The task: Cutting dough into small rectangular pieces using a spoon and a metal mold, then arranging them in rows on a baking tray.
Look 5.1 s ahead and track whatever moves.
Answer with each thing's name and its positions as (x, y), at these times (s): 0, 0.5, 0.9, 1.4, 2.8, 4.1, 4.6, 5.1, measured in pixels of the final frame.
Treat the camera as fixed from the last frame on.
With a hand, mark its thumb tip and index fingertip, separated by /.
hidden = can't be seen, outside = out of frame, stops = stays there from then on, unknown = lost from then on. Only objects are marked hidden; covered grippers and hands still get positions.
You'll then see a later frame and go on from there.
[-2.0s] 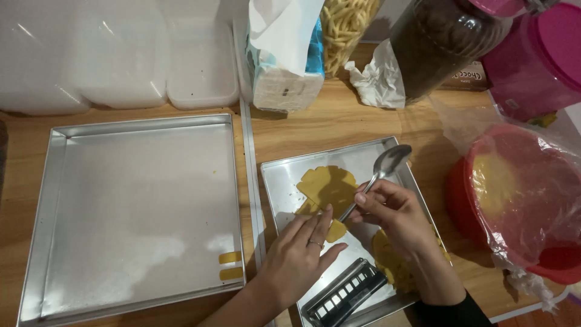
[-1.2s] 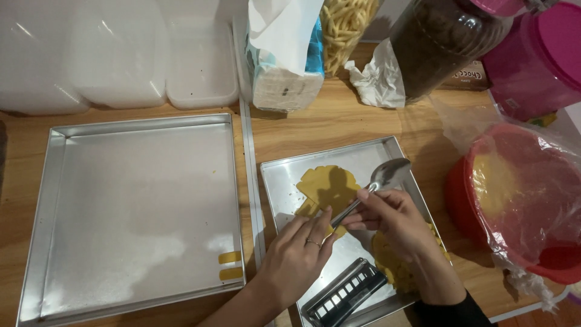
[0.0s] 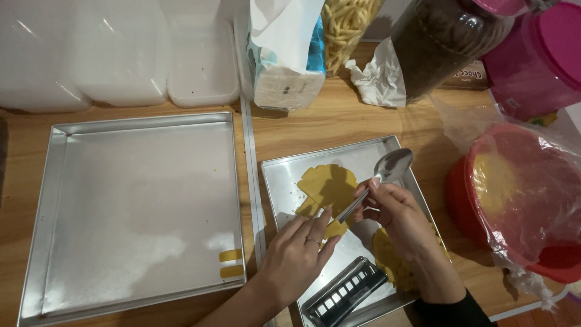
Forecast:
metal spoon: (372, 185) (371, 187) (368, 191) (372, 186) (355, 203) (371, 185) stops
small rectangular yellow dough piece: (331, 228) (329, 229) (326, 233) (341, 238) (353, 268) (344, 242) (340, 241) (330, 234)
left hand: (340, 237)/(330, 209) (339, 237)/(328, 204) (334, 235)/(328, 218) (351, 256)/(340, 222) (351, 278)/(359, 253) (352, 257)/(343, 227) (349, 255)/(334, 222) (337, 242)/(329, 222)
right hand: (371, 181)/(354, 198) (367, 187)/(350, 194) (361, 192)/(348, 201) (370, 184)/(359, 200) (355, 201)/(350, 220) (367, 188)/(358, 201) (367, 189)/(357, 201) (366, 193)/(353, 196)

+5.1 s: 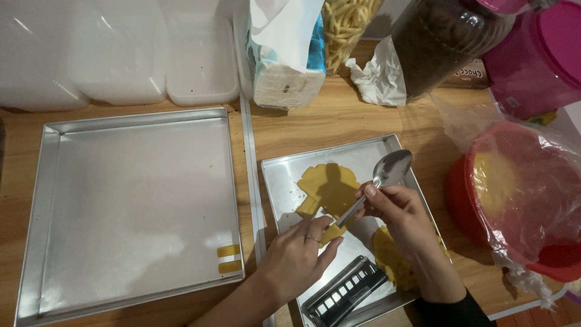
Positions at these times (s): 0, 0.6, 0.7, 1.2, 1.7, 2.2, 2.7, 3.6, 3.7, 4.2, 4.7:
metal spoon: (372, 188) (380, 189) (383, 188) (390, 186) (381, 188) (377, 188) (384, 186) (396, 182) stops
small rectangular yellow dough piece: (330, 233) (327, 228) (327, 227) (327, 226) (327, 226) (326, 229) (327, 227) (275, 187) (268, 182) (226, 229) (224, 239)
left hand: (338, 241)/(329, 221) (335, 236)/(327, 222) (334, 235)/(326, 222) (333, 234)/(326, 222) (333, 233)/(325, 220) (335, 235)/(327, 221) (334, 234)/(327, 220) (281, 197)/(300, 191) (267, 188)/(278, 185) (226, 229)/(229, 229) (225, 240)/(227, 242)
right hand: (367, 192)/(354, 195) (373, 188)/(364, 192) (376, 187)/(368, 192) (387, 181)/(379, 190) (375, 188)/(363, 193) (372, 187)/(362, 193) (380, 182)/(372, 192) (399, 175)/(394, 185) stops

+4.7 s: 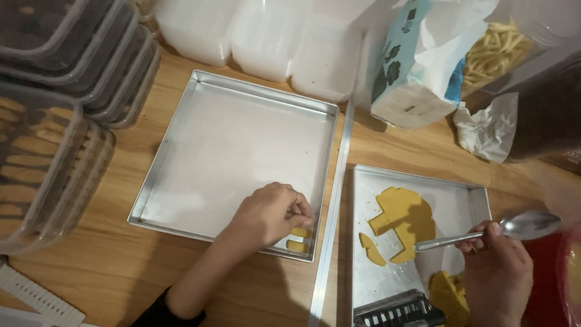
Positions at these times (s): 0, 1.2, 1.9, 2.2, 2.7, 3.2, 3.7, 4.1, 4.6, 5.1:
metal spoon: (488, 233) (487, 231) (487, 231) (487, 231) (488, 231) (490, 229) (486, 225) (480, 225) (516, 231) (474, 208)
left hand: (307, 222)/(306, 224) (293, 216)/(297, 213) (297, 219)/(297, 216) (295, 217)/(298, 216) (291, 212)/(296, 212) (284, 209)/(295, 206) (296, 215)/(300, 193) (312, 191)/(313, 171) (364, 228)/(372, 213) (365, 234)/(393, 211)
right hand: (492, 228)/(483, 237) (491, 226)/(487, 245) (492, 225)/(488, 245) (493, 226)/(487, 240) (494, 225)/(487, 239) (492, 225)/(484, 229) (488, 221)/(481, 224) (483, 221)/(465, 220) (521, 227)/(490, 224) (475, 206)/(458, 207)

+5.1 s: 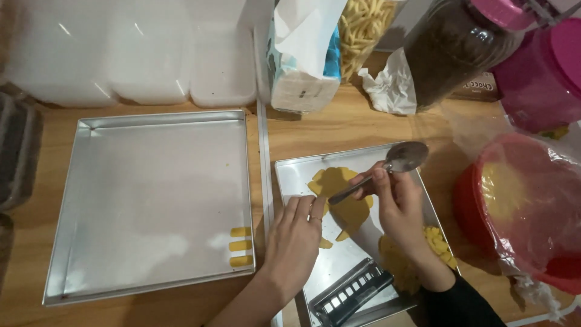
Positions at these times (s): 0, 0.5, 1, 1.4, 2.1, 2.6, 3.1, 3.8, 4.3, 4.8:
metal spoon: (379, 173) (373, 177) (369, 177) (369, 177) (364, 181) (366, 179) (368, 174) stops
right hand: (377, 171)/(367, 175) (369, 175)/(361, 180) (364, 177)/(356, 182) (364, 178)/(357, 181) (358, 182)/(349, 188) (358, 178)/(347, 187) (362, 174)/(358, 179) (364, 171)/(361, 173) (366, 170)/(362, 173) (364, 169)/(358, 178)

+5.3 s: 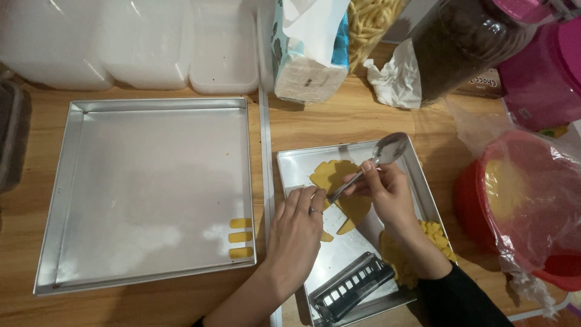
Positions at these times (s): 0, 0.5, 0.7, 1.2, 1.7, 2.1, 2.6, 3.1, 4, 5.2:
small rectangular yellow dough piece: (325, 204) (325, 206) (326, 206) (326, 206) (326, 206) (325, 206) (325, 205) (334, 205) (327, 208) (342, 213)
left hand: (307, 219)/(322, 190) (310, 218)/(323, 189) (309, 219)/(322, 189) (309, 220)/(323, 189) (307, 219)/(322, 190) (310, 219)/(322, 188) (321, 213)/(316, 178) (340, 213)/(327, 196) (337, 212)/(327, 193) (351, 222)/(343, 196)
right hand: (365, 164)/(361, 169) (363, 164)/(352, 178) (364, 163)/(352, 177) (361, 165)/(352, 176) (362, 166)/(357, 170) (362, 166)/(357, 174) (365, 165)/(359, 174) (377, 162)/(374, 166) (366, 169)/(361, 173) (378, 161)/(373, 168)

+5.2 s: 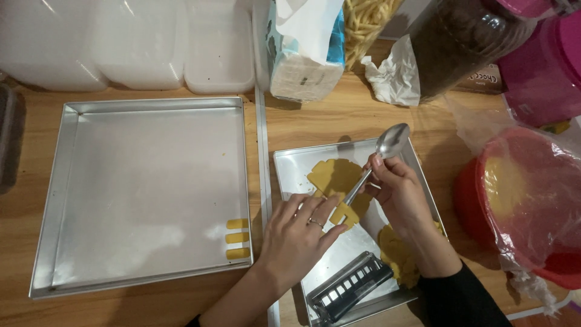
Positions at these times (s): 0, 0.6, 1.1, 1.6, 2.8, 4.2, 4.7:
small rectangular yellow dough piece: (339, 213) (340, 216) (343, 215) (338, 207) (329, 214) (330, 205) (325, 211)
left hand: (347, 222)/(338, 196) (349, 232)/(340, 198) (347, 228)/(337, 196) (340, 218)/(328, 201) (344, 220)/(328, 193) (332, 211)/(327, 197) (336, 215)/(322, 207)
right hand: (374, 160)/(369, 167) (371, 161)/(366, 169) (374, 158)/(369, 168) (379, 158)/(372, 164) (366, 165)/(360, 172) (373, 162)/(366, 171) (364, 168)/(357, 173)

